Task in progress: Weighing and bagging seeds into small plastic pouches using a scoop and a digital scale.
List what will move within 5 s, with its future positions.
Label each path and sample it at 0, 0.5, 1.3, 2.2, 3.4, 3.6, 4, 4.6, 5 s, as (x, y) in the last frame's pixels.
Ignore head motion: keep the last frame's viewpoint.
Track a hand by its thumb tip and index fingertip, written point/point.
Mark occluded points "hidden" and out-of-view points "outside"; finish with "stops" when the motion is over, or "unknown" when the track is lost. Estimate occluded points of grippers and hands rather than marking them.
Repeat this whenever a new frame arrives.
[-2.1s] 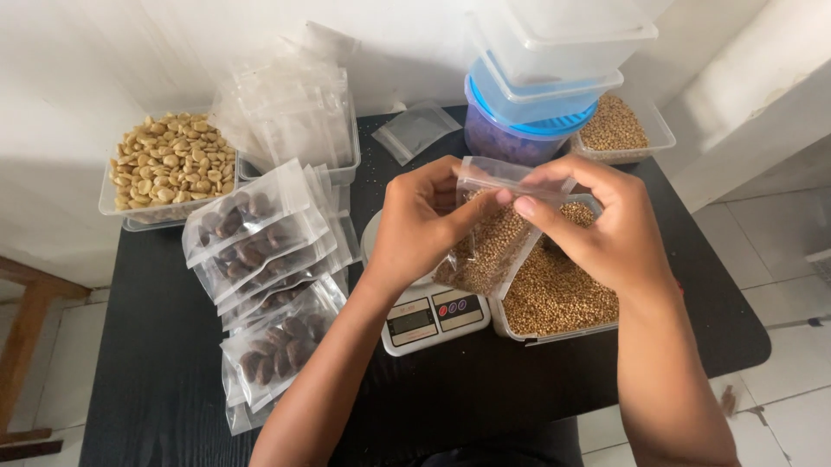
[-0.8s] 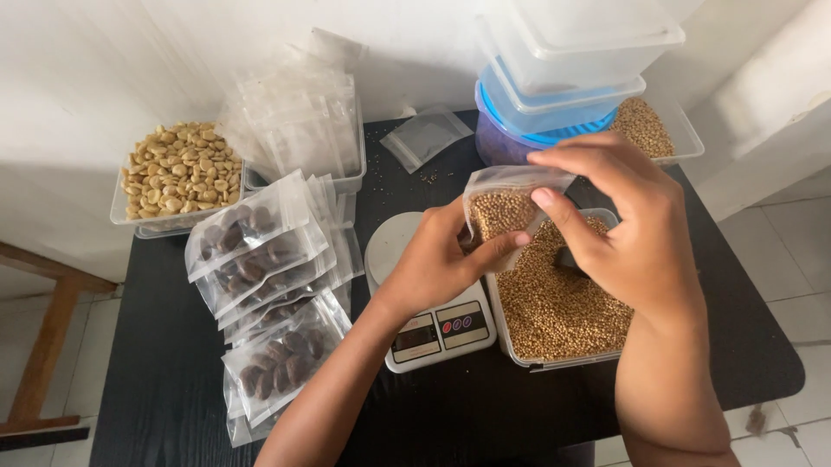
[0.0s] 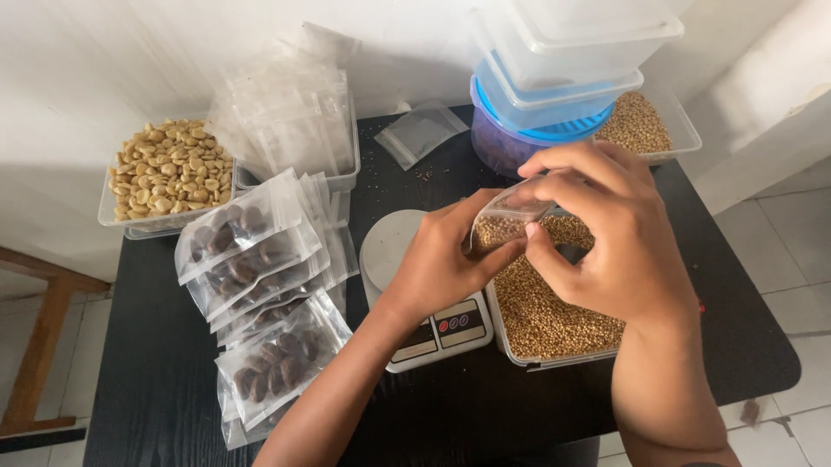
clear zip pouch of tan seeds: (504, 223) (508, 229) (525, 222) (501, 241) (499, 233) (505, 238) (502, 244) (494, 243) (483, 238)
left hand: (522, 244)/(520, 203) (533, 268)/(526, 232) (530, 270)/(516, 260) (539, 279)/(536, 247) (487, 213)/(494, 213) (493, 218)/(503, 216) (488, 220)/(494, 223) (497, 223)/(504, 219) (476, 216)/(478, 222)
right hand: (532, 218)/(524, 210) (525, 221)/(526, 223) (556, 203)/(559, 209) (530, 224)/(501, 222) (511, 217)/(523, 186) (506, 216)/(516, 216) (502, 215)/(509, 219) (522, 204)/(522, 214) (515, 207)/(521, 180)

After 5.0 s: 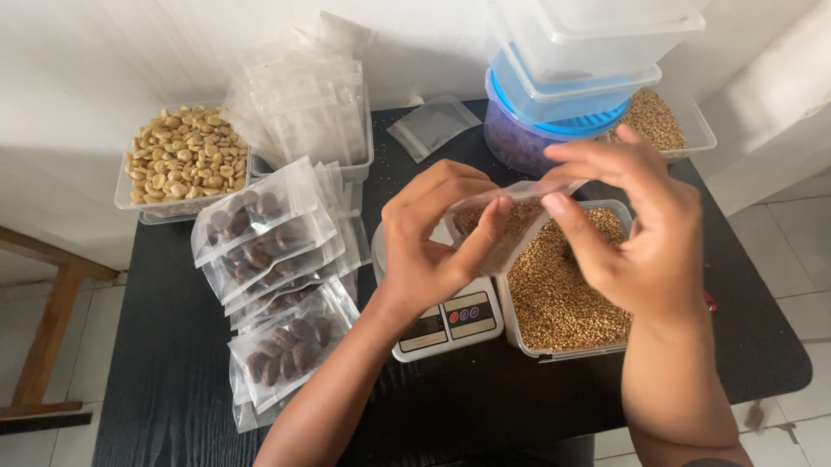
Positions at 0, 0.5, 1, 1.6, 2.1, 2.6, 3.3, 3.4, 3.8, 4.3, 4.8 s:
clear zip pouch of tan seeds: (506, 226) (511, 229) (505, 243) (430, 247) (422, 256) (424, 253) (424, 253) (424, 253) (421, 236) (421, 258) (444, 247)
left hand: (505, 200)/(506, 207) (518, 205)/(517, 205) (513, 220)/(507, 211) (426, 304)/(439, 284) (445, 319)/(432, 284) (438, 292)/(425, 283) (399, 295)/(434, 277) (404, 294)/(445, 273) (426, 299)/(467, 267) (425, 288)/(474, 261) (419, 238)/(467, 224)
right hand: (543, 194)/(550, 166) (555, 188)/(603, 172) (533, 206)/(553, 175) (468, 292)/(480, 294) (463, 313)/(469, 302) (487, 315)/(496, 307) (477, 312)/(485, 301) (478, 313)/(484, 299) (491, 299)/(497, 288) (514, 252)/(515, 231) (545, 228)/(548, 214)

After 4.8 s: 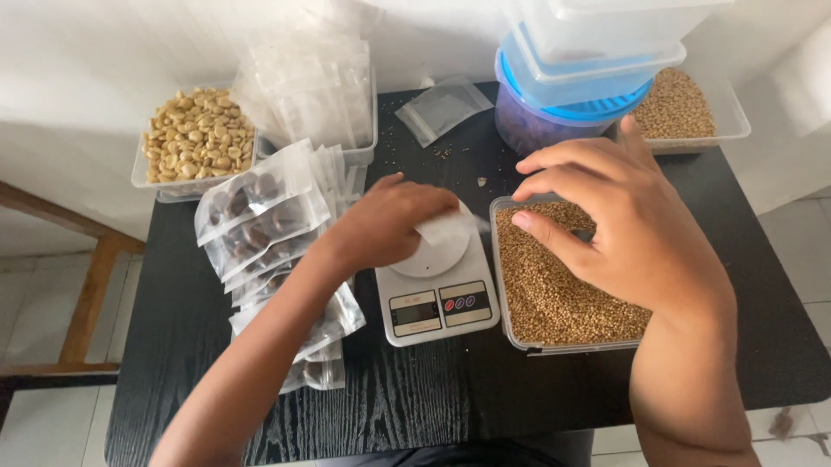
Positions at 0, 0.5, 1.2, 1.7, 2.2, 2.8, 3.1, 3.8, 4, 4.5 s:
clear zip pouch of tan seeds: (431, 233) (478, 185) (479, 184) (449, 230) (415, 249) (439, 257) (438, 256) (453, 251) stops
left hand: (407, 224)/(456, 212) (467, 214)/(472, 197) (486, 228)/(470, 209) (394, 230)/(478, 137) (319, 250)/(488, 172) (387, 239)/(500, 166) (397, 242)/(495, 167) (444, 282)/(524, 180) (447, 282)/(523, 178) (445, 289)/(522, 184)
right hand: (520, 218)/(525, 204) (489, 247)/(509, 211) (501, 242)/(500, 208) (488, 261)/(478, 232) (498, 224)/(501, 206) (491, 235)/(470, 201) (488, 220)/(469, 194) (512, 217)/(497, 223) (529, 217)/(498, 223) (515, 222)/(492, 229)

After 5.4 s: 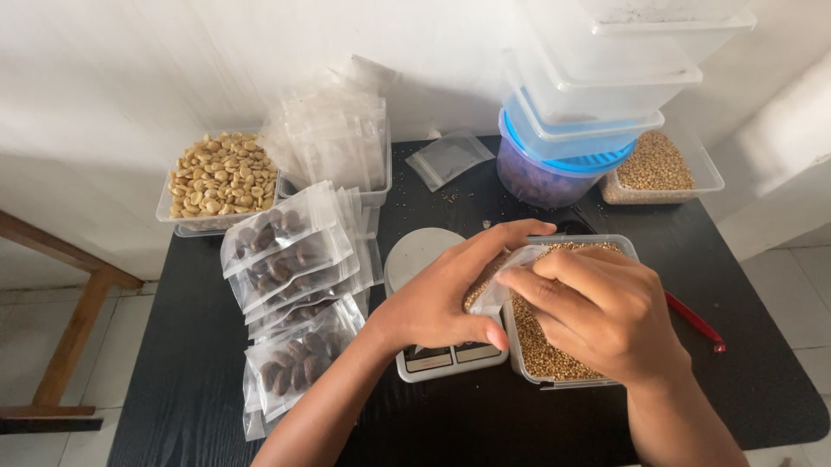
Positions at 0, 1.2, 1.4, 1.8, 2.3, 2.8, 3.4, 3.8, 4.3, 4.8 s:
clear zip pouch of tan seeds: (491, 284) (498, 273) (496, 270) (503, 271) (519, 272) (515, 270) (516, 272) (515, 272) (525, 284) (542, 289)
black measuring scoop: (589, 304) (589, 304) (589, 304) (589, 304) (589, 304) (600, 307) (606, 285) (611, 280) (626, 282) (626, 274)
left hand: (507, 343)/(547, 225) (504, 344)/(527, 242) (500, 340)/(522, 248) (523, 322)/(539, 248) (543, 317)/(533, 240) (538, 317)/(521, 238) (538, 320)/(522, 239) (537, 315)/(522, 238) (532, 332)/(530, 251) (547, 336)/(538, 259)
right hand: (531, 272)/(509, 276) (551, 277)/(550, 282) (551, 282)/(557, 294) (553, 282)/(555, 293) (602, 288)/(575, 280) (610, 313)/(577, 299) (596, 296)/(586, 282) (605, 277)/(603, 276) (632, 257)/(620, 255) (645, 245)/(628, 250)

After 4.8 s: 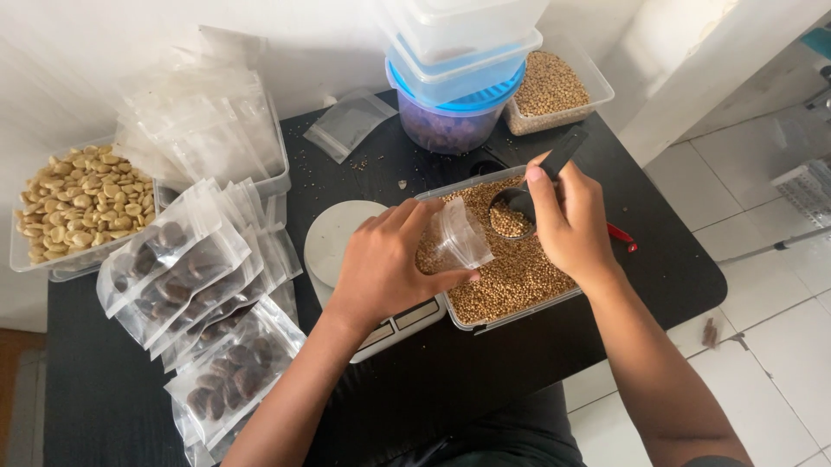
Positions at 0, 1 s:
black measuring scoop: (523, 204) (494, 204)
right hand: (539, 170)/(527, 179) (480, 193)/(491, 201)

